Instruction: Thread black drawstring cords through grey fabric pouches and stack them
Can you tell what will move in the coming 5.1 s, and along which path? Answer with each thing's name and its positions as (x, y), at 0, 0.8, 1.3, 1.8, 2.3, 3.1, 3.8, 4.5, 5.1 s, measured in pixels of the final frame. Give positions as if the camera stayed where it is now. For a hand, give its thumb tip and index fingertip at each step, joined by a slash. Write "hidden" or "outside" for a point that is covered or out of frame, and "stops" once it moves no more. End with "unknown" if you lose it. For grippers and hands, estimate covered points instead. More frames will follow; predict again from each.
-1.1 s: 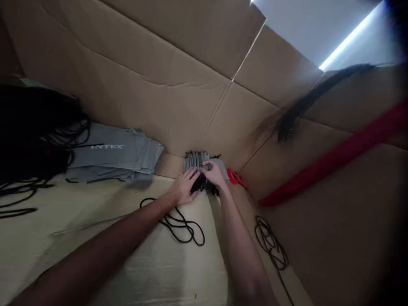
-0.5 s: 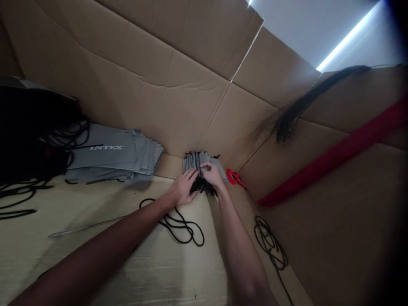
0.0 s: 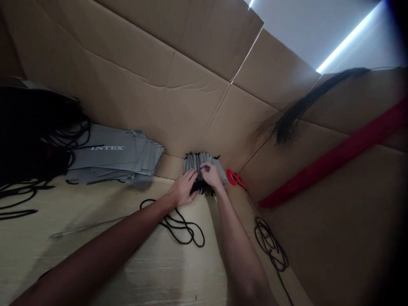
left hand: (200, 190)/(202, 175) (196, 192)/(203, 172) (200, 187)/(201, 177) (200, 187)/(201, 174) (198, 183)/(197, 173) (197, 191)/(201, 172) (198, 183)/(196, 167) (203, 189)/(211, 172) (206, 183)/(202, 168)
right hand: (199, 166)/(201, 164) (199, 166)/(202, 166) (197, 166)/(200, 165) (198, 166)/(200, 164) (198, 166)/(200, 164) (200, 165)/(203, 162) (202, 166)/(204, 160) (206, 182)/(209, 169) (209, 173)/(211, 167)

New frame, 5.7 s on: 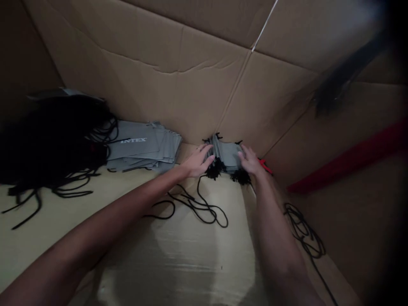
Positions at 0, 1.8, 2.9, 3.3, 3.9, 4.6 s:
long metal threading needle: hidden (121, 204) (154, 180) (160, 186) (145, 144) (219, 100)
black drawstring cord: (166, 212) (166, 212) (166, 212) (166, 212) (139, 213) (185, 202)
left hand: (213, 157)/(214, 147) (172, 184)/(173, 181) (152, 171)/(150, 175) (128, 159)/(125, 151) (135, 142)/(147, 142) (194, 107)/(202, 119)
right hand: (233, 152)/(237, 145) (305, 209)/(309, 206) (156, 189)/(162, 193) (157, 189)/(158, 191) (142, 152)/(148, 155) (176, 118)/(182, 133)

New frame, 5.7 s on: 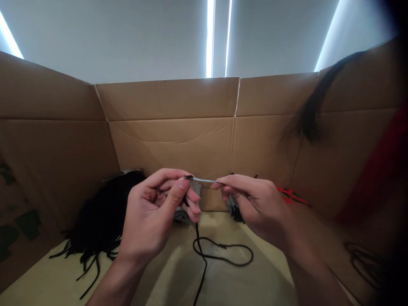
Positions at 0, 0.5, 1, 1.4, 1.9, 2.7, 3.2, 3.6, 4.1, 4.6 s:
long metal threading needle: (214, 181) (207, 188) (208, 191) hidden hidden (209, 180) (210, 181) (215, 180) (217, 179) (211, 197)
black drawstring cord: (201, 252) (204, 253) (210, 250) (214, 250) (217, 258) (216, 260) (222, 259) (224, 258) (221, 256) (234, 270)
grey INTEX fabric pouch: (158, 198) (158, 198) (158, 198) (158, 198) (158, 198) (158, 198) (168, 191) (175, 186) (193, 178) (206, 217)
left hand: (190, 179)/(194, 179) (203, 185)/(206, 188) (208, 192)/(214, 187) (202, 192)/(208, 193) (200, 185)/(201, 192) (187, 179)/(187, 180) unknown
right hand: (233, 187)/(214, 192) (215, 192)/(203, 184) (216, 190)/(215, 195) (210, 198)/(210, 203) (201, 194)/(193, 200) (210, 183)/(205, 191) (214, 184)/(209, 194) (219, 184)/(215, 195) (223, 183)/(216, 193) (222, 198)/(215, 207)

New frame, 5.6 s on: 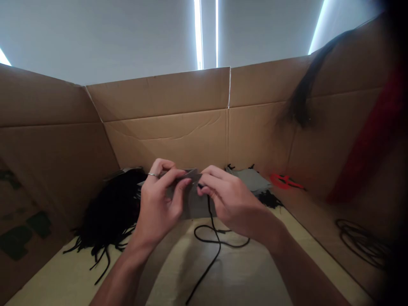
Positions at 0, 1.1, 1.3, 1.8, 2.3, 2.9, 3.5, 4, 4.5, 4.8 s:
long metal threading needle: (199, 184) (204, 185) (205, 184) (205, 184) (202, 182) (195, 182) (199, 182) (201, 182) (203, 181) (206, 172)
black drawstring cord: (219, 241) (226, 245) (227, 246) (226, 246) (225, 242) (198, 233) (210, 241) (198, 224) (202, 215) (202, 222)
grey INTEX fabric pouch: (191, 196) (185, 177) (184, 177) (184, 176) (198, 197) (176, 216) (165, 190) (166, 195) (164, 193) (171, 204)
left hand: (186, 177)/(189, 178) (190, 181)/(196, 187) (190, 181)/(196, 187) (191, 182)/(196, 187) (195, 183)/(199, 188) (182, 178)/(185, 188) (189, 182)/(197, 189) (185, 182)/(192, 191) (180, 180)/(187, 186) (188, 186)/(195, 193)
right hand: (206, 186)/(201, 198) (217, 184)/(214, 193) (217, 184)/(214, 193) (217, 184)/(214, 192) (213, 181)/(209, 195) (201, 184)/(199, 188) (203, 186)/(202, 192) (204, 185)/(204, 195) (220, 182)/(210, 193) (212, 185)/(209, 197)

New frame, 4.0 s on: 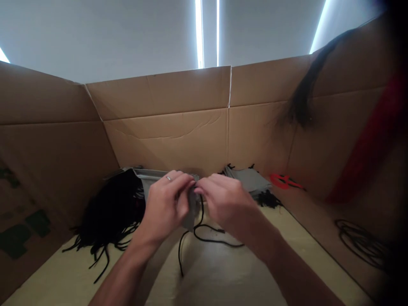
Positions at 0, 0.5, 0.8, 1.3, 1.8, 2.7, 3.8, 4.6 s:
long metal threading needle: (201, 181) (203, 180) (206, 171) (212, 155) (201, 175) (198, 176) (124, 150) (182, 169)
black drawstring cord: (198, 224) (202, 214) (201, 221) (200, 268) (181, 240) (168, 247) (149, 197) (166, 228)
black drawstring cord: (218, 235) (218, 235) (218, 235) (218, 235) (218, 235) (218, 235) hidden (217, 195)
grey INTEX fabric pouch: (166, 194) (163, 192) (171, 203) (213, 204) (201, 195) (209, 206) (171, 166) (201, 203)
left hand: (185, 181)/(192, 190) (180, 179)/(186, 185) (187, 185)/(195, 192) (215, 227)/(181, 241) (193, 184)/(201, 185) (195, 183)/(199, 189) (138, 158)/(141, 161) (180, 176)/(181, 182)
right hand: (204, 184)/(204, 194) (220, 181)/(210, 192) (212, 184)/(209, 196) (216, 168)/(216, 154) (203, 179)/(202, 179) (210, 180)/(207, 182) unknown

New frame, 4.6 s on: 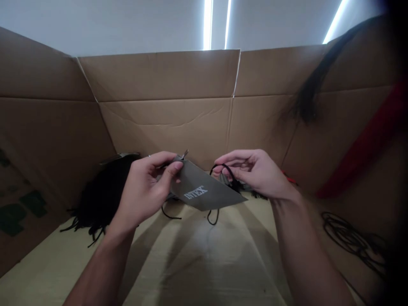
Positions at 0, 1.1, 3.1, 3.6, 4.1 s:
long metal threading needle: (185, 156) hidden (173, 150) (179, 182) (181, 194)
black drawstring cord: (167, 212) hidden (183, 223) (182, 222) (175, 216)
black drawstring cord: (220, 183) (207, 173) (208, 230) (202, 227) (186, 211)
grey INTEX fabric pouch: (203, 190) (225, 228) (237, 189) (237, 189) (209, 169)
left hand: (182, 162)/(183, 168) (203, 181)/(204, 140) (171, 150)/(174, 155) (180, 159)/(178, 153) (144, 144)/(134, 140)
right hand: (219, 166)/(214, 164) (209, 174)/(213, 182) unknown

